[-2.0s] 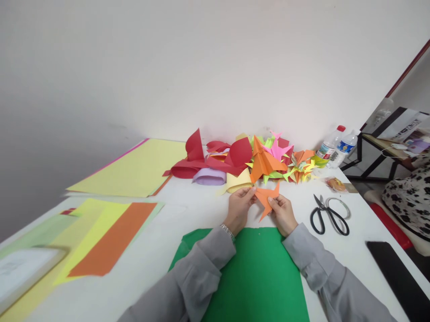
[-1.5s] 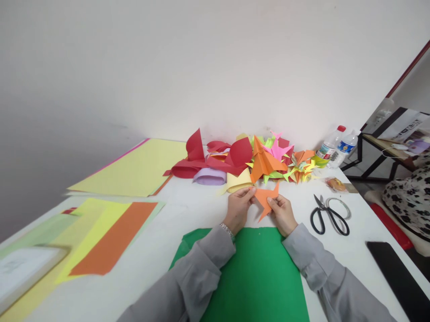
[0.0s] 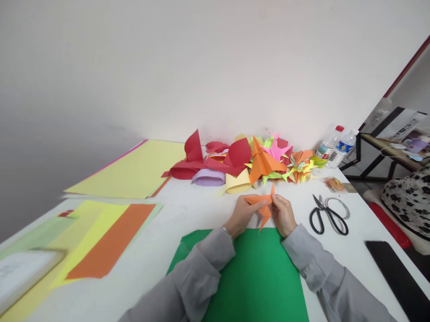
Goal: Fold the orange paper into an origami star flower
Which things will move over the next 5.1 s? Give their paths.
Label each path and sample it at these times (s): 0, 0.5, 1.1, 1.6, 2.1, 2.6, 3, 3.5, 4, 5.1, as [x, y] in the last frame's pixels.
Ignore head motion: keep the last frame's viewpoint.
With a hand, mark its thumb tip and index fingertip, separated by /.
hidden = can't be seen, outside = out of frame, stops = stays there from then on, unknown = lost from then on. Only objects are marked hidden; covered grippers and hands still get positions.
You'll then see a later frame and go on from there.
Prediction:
orange folded paper star: [263, 205] [261, 209] [258, 207] [264, 197] [266, 197] [265, 197] [261, 196] [260, 198] [264, 204] [261, 198]
left hand: [267, 202]/[266, 203] [266, 206]/[263, 210] [264, 206]/[260, 206] [264, 199]/[268, 195] [263, 201]/[267, 190] [264, 196]/[268, 196] [262, 194]/[265, 195] [266, 197]/[268, 200] [267, 201]/[267, 200] [262, 193]/[261, 199]
right hand: [272, 195]/[270, 204] [270, 196]/[271, 208] [281, 190]/[275, 201] [275, 193]/[274, 202] [276, 193]/[275, 201] [275, 193]/[275, 201] [273, 194]/[273, 200] [271, 196]/[271, 200] [268, 198]/[270, 200] [265, 201]/[269, 206]

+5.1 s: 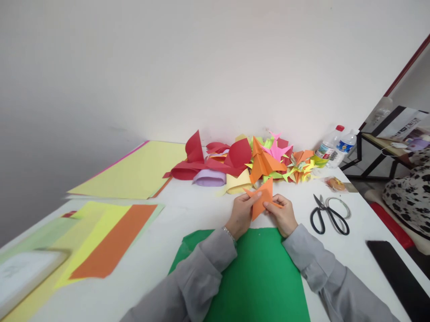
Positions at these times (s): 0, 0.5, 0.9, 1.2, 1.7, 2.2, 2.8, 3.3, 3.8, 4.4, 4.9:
orange folded paper star: [262, 198] [262, 202] [261, 201] [271, 193] [265, 193] [264, 203] [268, 193] [267, 197] [265, 201] [266, 205] [269, 206]
left hand: [262, 193]/[262, 199] [263, 195]/[262, 201] [255, 187]/[263, 199] [263, 197]/[270, 196] [264, 194]/[266, 201] [264, 200]/[260, 209] [269, 201]/[266, 200] [272, 209]/[268, 205] [263, 204]/[264, 208] [264, 208]/[269, 203] [263, 208]/[268, 202]
right hand: [265, 201]/[270, 206] [263, 203]/[263, 202] [264, 201]/[264, 207] [272, 194]/[273, 201] [273, 194]/[272, 203] [270, 198]/[269, 204] [273, 196]/[271, 196] [272, 197]/[271, 198] [267, 203]/[265, 201] [263, 210]/[265, 205] [261, 211]/[262, 207]

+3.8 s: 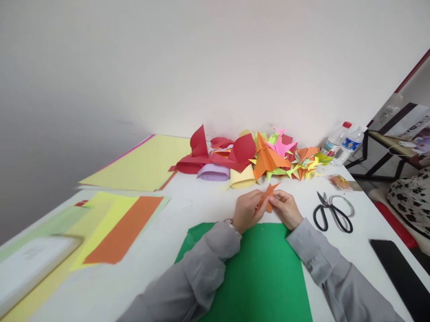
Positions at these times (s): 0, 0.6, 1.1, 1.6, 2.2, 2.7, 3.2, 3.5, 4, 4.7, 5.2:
orange folded paper star: [268, 197] [269, 201] [272, 202] [276, 204] [272, 199] [272, 198] [277, 193] stops
left hand: [267, 200]/[267, 204] [267, 204]/[272, 199] [266, 204]/[271, 198] [268, 205]/[272, 200] [266, 202]/[270, 198] [269, 203]/[272, 199] [273, 207]/[270, 214] [281, 210]/[273, 215] [277, 206]/[271, 216] [273, 197]/[273, 198] [270, 195]/[270, 202]
right hand: [270, 199]/[268, 197] [266, 205]/[268, 200] [264, 207]/[265, 203] [266, 207]/[269, 203] [271, 202]/[274, 196] [277, 195]/[279, 194] [276, 196]/[276, 191] stops

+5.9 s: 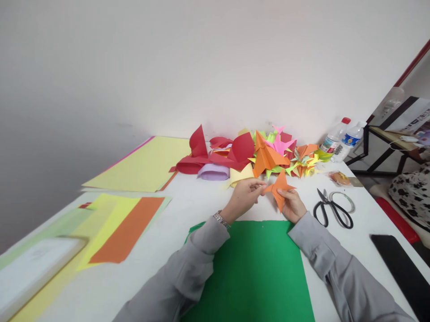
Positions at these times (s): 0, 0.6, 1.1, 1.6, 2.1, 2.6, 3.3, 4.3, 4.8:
orange folded paper star: [279, 190] [283, 187] [270, 191] [268, 192] [263, 189] [267, 194] [271, 206] [261, 177] [263, 160]
black-handled scissors: [330, 206] [330, 206] [330, 206] [330, 206] [330, 206] [330, 206] [330, 206] [324, 208] [300, 231]
left hand: [266, 188]/[268, 188] [266, 181]/[263, 183] [269, 190]/[269, 201] [271, 193]/[269, 190] [267, 189]/[267, 185] [272, 194]/[271, 193] [275, 209]/[268, 210] [266, 183]/[261, 185] [264, 167]/[259, 171]
right hand: [277, 191]/[276, 186] [281, 186]/[281, 182] [275, 189]/[275, 191] [284, 182]/[273, 189] [285, 183]/[275, 190] [280, 187]/[278, 188] [279, 187]/[279, 191] [322, 212]/[329, 204] [293, 212]/[275, 206]

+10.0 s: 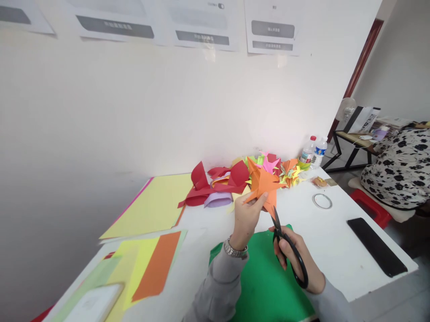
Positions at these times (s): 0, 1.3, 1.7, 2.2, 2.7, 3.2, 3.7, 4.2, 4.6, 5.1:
right hand: [279, 239]/[269, 232] [280, 239]/[270, 233] [278, 240]/[270, 235] [279, 240]/[269, 234] [279, 240]/[269, 235] [279, 240]/[270, 237] stops

